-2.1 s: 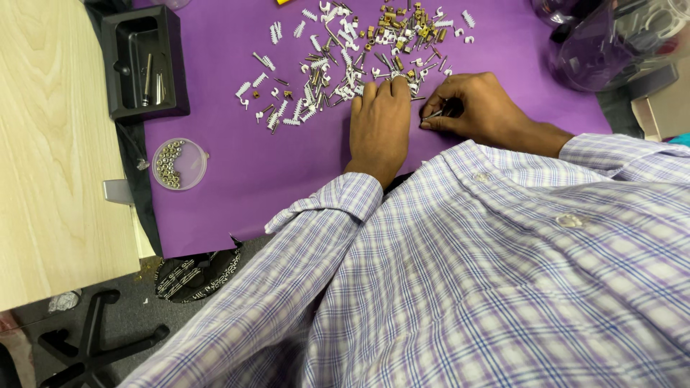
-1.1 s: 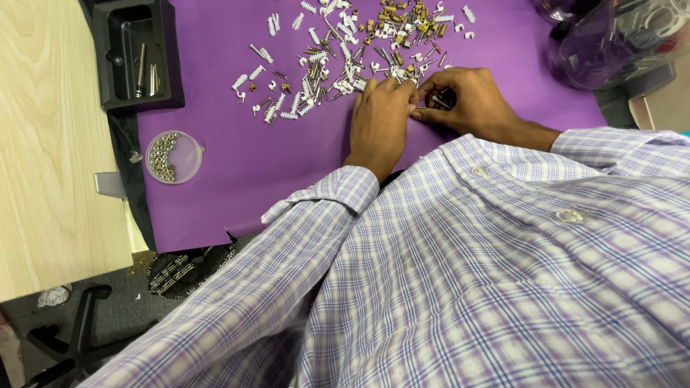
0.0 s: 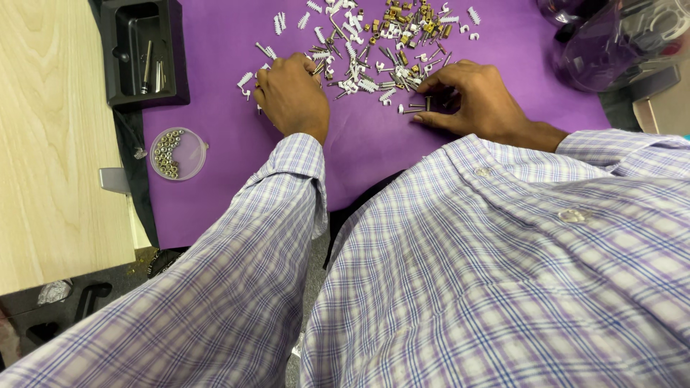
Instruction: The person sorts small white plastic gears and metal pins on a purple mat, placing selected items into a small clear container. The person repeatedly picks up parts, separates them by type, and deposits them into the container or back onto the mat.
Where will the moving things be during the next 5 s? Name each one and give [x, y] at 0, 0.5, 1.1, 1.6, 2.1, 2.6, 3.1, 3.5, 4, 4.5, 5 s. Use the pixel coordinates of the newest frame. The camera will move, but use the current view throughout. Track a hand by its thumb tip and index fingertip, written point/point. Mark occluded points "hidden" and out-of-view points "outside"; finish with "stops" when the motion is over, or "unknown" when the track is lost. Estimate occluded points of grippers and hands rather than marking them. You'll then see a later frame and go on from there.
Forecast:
bunch of silver screws: [428, 105] [428, 112] [427, 114] [427, 114] [427, 114] [432, 114] [457, 108] [457, 103] [466, 95] [463, 102] [461, 109]
left hand: [315, 80]/[308, 71] [311, 86]/[301, 76] [305, 76]/[292, 68] [360, 77]/[356, 77] [373, 112]/[368, 109] [431, 125]/[429, 93] [441, 117]/[436, 96] [452, 103]/[448, 94] [454, 122]/[447, 113] [446, 133]/[438, 101] [440, 102]/[427, 100]
right hand: [418, 121]/[422, 91] [429, 106]/[427, 93] [434, 101]/[431, 94] [434, 95]/[434, 89] [486, 79]/[461, 68] [454, 116]/[447, 93] [467, 103]/[466, 88] [460, 123]/[464, 95] [473, 100]/[472, 91] [474, 99]/[476, 97] [471, 99]/[460, 97]

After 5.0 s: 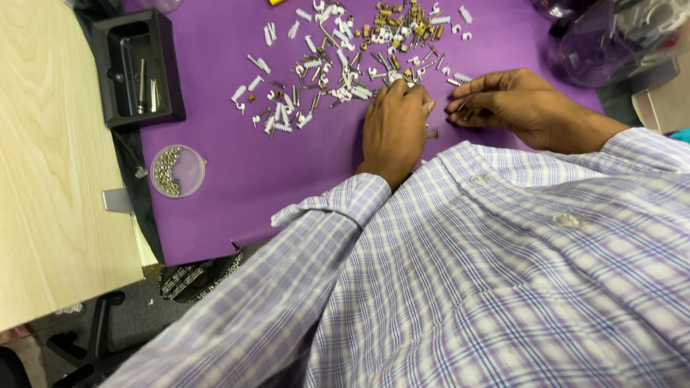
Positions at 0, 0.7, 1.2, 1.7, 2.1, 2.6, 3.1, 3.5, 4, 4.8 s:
bunch of silver screws: [455, 111] [421, 139] [401, 132] [426, 85] [433, 53] outside outside hidden hidden hidden
left hand: [434, 105]/[421, 104] [426, 129]/[412, 126] [406, 145]/[396, 130] [415, 82]/[410, 76] [411, 53]/[413, 45] outside outside [405, 49]/[409, 42] [338, 139]/[324, 125] [352, 155]/[342, 117]
right hand: [465, 101]/[454, 99] [427, 161]/[438, 139] [414, 144]/[410, 127] [428, 96]/[422, 76] [456, 59]/[423, 39] outside outside [419, 41]/[391, 21] [388, 120]/[374, 113] [388, 153]/[362, 121]

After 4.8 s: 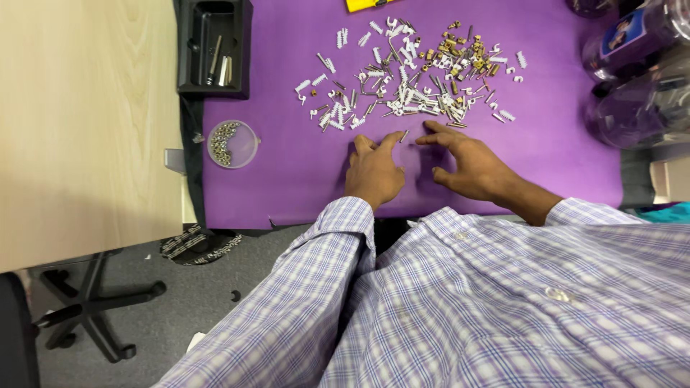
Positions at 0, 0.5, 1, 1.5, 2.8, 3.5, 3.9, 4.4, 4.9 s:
short metal pin: [404, 136] hidden hidden hidden hidden hidden [413, 156] stops
left hand: [400, 172]/[398, 133] [408, 169]/[410, 125] [409, 170]/[409, 125] [401, 152]/[399, 124] [412, 151]/[406, 138] [413, 143]/[406, 142] [404, 151]/[396, 144] [368, 131]/[359, 111] [348, 117]/[341, 92]
right hand: [437, 178]/[418, 142] [434, 179]/[418, 126] [429, 170]/[416, 111] [429, 161]/[411, 121] [448, 109]/[438, 106] [430, 143]/[424, 138] stops

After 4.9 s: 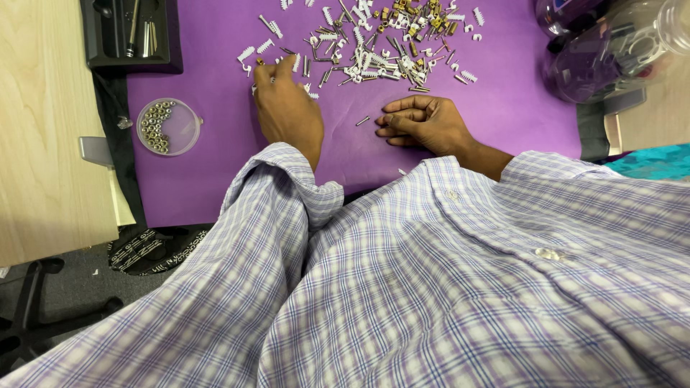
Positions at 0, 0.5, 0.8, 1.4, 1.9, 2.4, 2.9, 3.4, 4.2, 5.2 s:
thin metal pin: [418, 89] [418, 89] [418, 89] [418, 91] [403, 113] [392, 114] [392, 114] [392, 114] [378, 131] [370, 132]
small metal screw: hidden hidden hidden hidden hidden [414, 100] [401, 110] hidden hidden hidden
left hand: [303, 90]/[292, 63] [328, 100]/[308, 93] [317, 84]/[316, 75] [333, 106]/[335, 90] [338, 108]/[335, 97] [344, 103]/[348, 102] [331, 105]/[341, 76] [335, 102]/[341, 93] [359, 124]/[366, 108] [256, 74]/[247, 60]
right hand: [393, 118]/[389, 112] [393, 115]/[389, 111] [390, 119]/[386, 115] [419, 101]/[424, 84] [407, 115]/[409, 106] [415, 102]/[423, 100] [404, 117]/[399, 103] [371, 142]/[363, 115] [373, 144]/[377, 110] [381, 132]/[387, 131]

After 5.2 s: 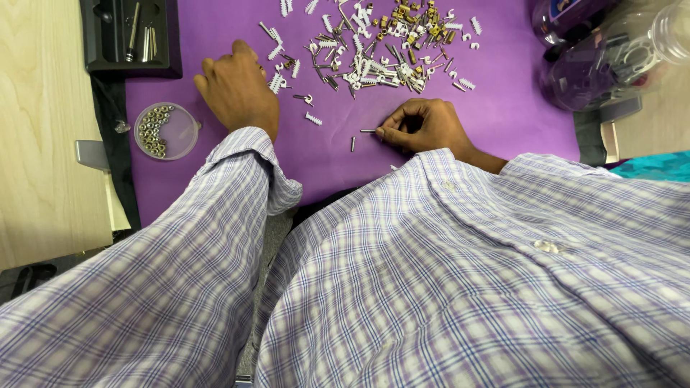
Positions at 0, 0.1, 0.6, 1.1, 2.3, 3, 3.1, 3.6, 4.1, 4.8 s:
thin metal pin: [369, 130] [367, 128] [370, 130] [365, 147] stops
silver metal rod: hidden hidden hidden hidden hidden [279, 60] [261, 62] [147, 58] [69, 57] [73, 54]
left hand: [256, 75]/[247, 61] [258, 66]/[241, 46] [352, 115]/[342, 105] [369, 144]/[365, 112] [323, 13]/[315, 3] [290, 61]/[275, 46] [278, 62]/[258, 60] [153, 59]/[160, 53] [83, 62]/[77, 59] [85, 48]/[87, 47]
right hand: [380, 133]/[386, 132] [381, 132]/[387, 131] [387, 130]/[388, 115] [386, 146]/[384, 117] [397, 107]/[398, 106] [315, 68]/[308, 66] [299, 62]/[292, 60] [247, 74]/[245, 69] [290, 101]/[289, 96] [297, 104]/[295, 101]

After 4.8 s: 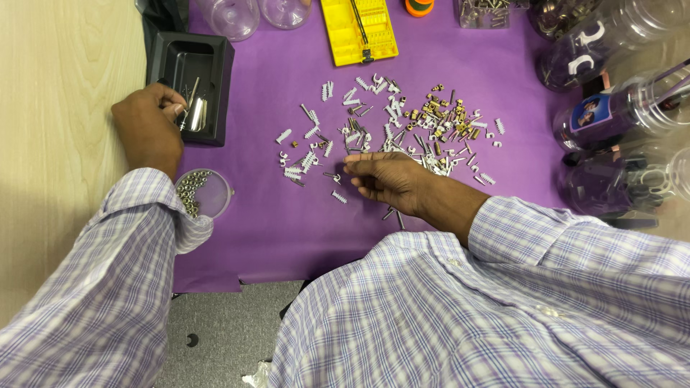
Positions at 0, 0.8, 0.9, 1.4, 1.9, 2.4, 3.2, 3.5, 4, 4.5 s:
silver metal rod: [183, 116] [192, 124] [197, 121] [239, 97] stops
silver screw: hidden hidden hidden hidden [371, 94] [410, 112] outside hidden hidden hidden
left hand: [179, 105]/[181, 104] [182, 117]/[185, 117] [180, 110]/[181, 110] [372, 101]/[375, 93] [368, 102]/[369, 94] [409, 104]/[404, 98] [429, 113]/[431, 109] [403, 127]/[406, 121] [394, 172]/[405, 151] [393, 165]/[399, 149]
right hand: [350, 167]/[347, 164] [360, 168]/[356, 164] [363, 167]/[358, 161] [414, 154]/[409, 155] [438, 152]/[433, 157] [449, 135]/[435, 137] outside [523, 61]/[511, 53] [482, 161]/[491, 143] [501, 136]/[506, 116]

